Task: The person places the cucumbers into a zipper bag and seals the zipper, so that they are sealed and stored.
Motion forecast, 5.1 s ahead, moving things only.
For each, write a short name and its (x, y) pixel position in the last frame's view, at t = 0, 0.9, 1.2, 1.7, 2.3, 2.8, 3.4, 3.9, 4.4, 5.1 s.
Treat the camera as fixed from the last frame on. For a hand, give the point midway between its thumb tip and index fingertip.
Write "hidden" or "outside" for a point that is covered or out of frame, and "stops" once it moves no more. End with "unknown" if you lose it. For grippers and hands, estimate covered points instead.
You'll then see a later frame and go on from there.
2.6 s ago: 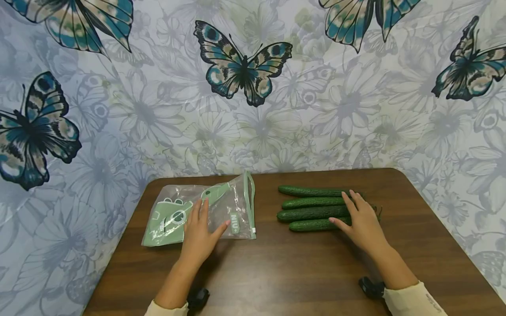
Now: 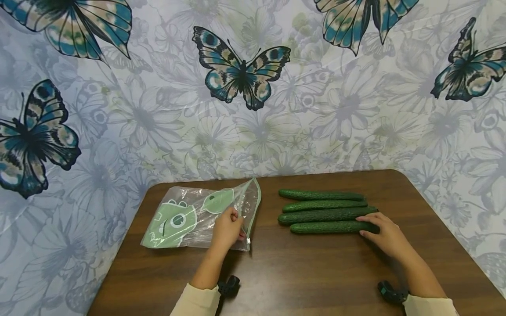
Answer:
clear zipper bag with green dinosaur print: (204, 217) (206, 219) (207, 221) (209, 222) (214, 226) (217, 228) (209, 235) (219, 232) stops
green cucumber: (334, 227) (334, 229) (329, 229) (316, 218) (302, 220) (283, 223) (266, 221) (259, 220) stops
left hand: (235, 218) (236, 216) (236, 217) (239, 220) (248, 221) (253, 223) stops
right hand: (352, 226) (353, 228) (349, 226) (337, 220) (320, 221) (303, 222) (286, 219) (278, 218) (275, 222) (281, 221)

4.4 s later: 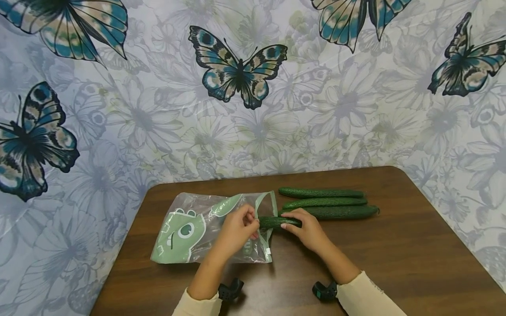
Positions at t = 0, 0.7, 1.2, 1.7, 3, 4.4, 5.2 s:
green cucumber: (258, 223) (261, 221) (253, 218) (243, 219) (226, 225) (219, 226) (219, 226)
right hand: (275, 221) (280, 219) (272, 215) (259, 212) (253, 225) (277, 210) (311, 205)

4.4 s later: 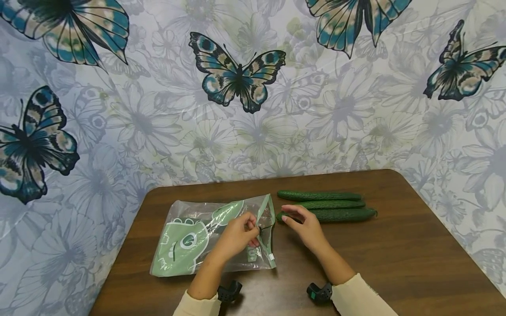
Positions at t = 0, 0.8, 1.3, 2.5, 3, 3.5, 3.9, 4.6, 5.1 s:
thick dark green cucumber: (327, 215) (327, 215) (327, 215) (325, 216) (328, 220) (329, 223) (330, 224) (326, 222) (316, 222)
right hand: (276, 213) (310, 208) (331, 203) (349, 210) (349, 221) (350, 225) (351, 226) (349, 224) (342, 223)

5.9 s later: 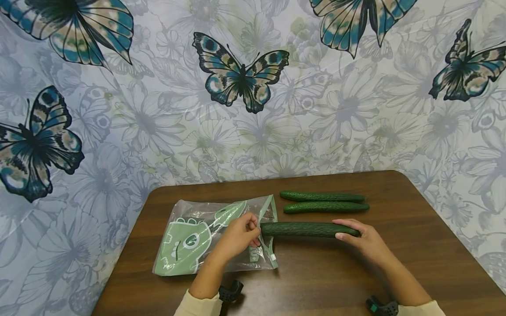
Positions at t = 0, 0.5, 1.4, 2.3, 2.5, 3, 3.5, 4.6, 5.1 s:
thick dark green cucumber: (303, 229) (287, 233) (279, 239) (273, 240) (268, 240) (259, 237) (245, 237) (231, 238) (229, 240)
right hand: (328, 227) (313, 229) (306, 239) (297, 241) (294, 241) (284, 240) (270, 236) (255, 235) (256, 239)

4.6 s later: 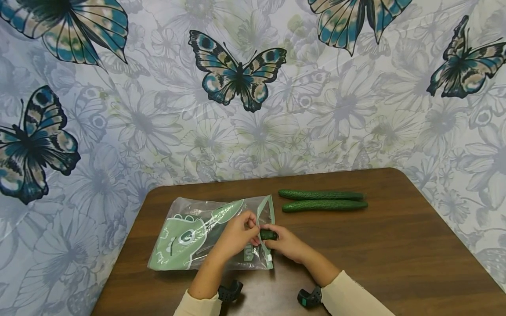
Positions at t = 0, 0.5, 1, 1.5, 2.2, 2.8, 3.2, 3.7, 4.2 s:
right hand: (254, 234) (255, 238) (255, 240) (258, 226) (281, 212) (305, 202) (320, 198) (335, 197) (345, 199)

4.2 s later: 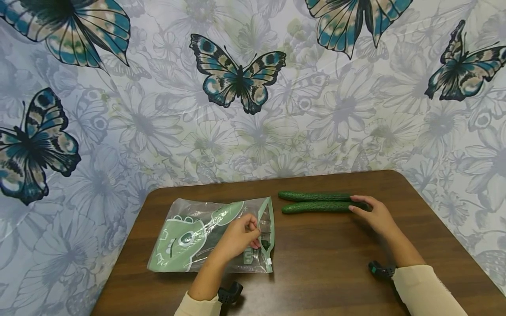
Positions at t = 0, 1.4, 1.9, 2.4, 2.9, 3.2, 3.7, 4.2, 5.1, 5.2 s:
slender green cucumber: (325, 207) (322, 215) (321, 215) (311, 220) (299, 224) (289, 224) (277, 223) (267, 223) (266, 221) (264, 221)
right hand: (344, 201) (336, 218) (335, 219) (328, 224) (315, 225) (307, 225) (294, 224) (286, 225) (285, 222) (282, 221)

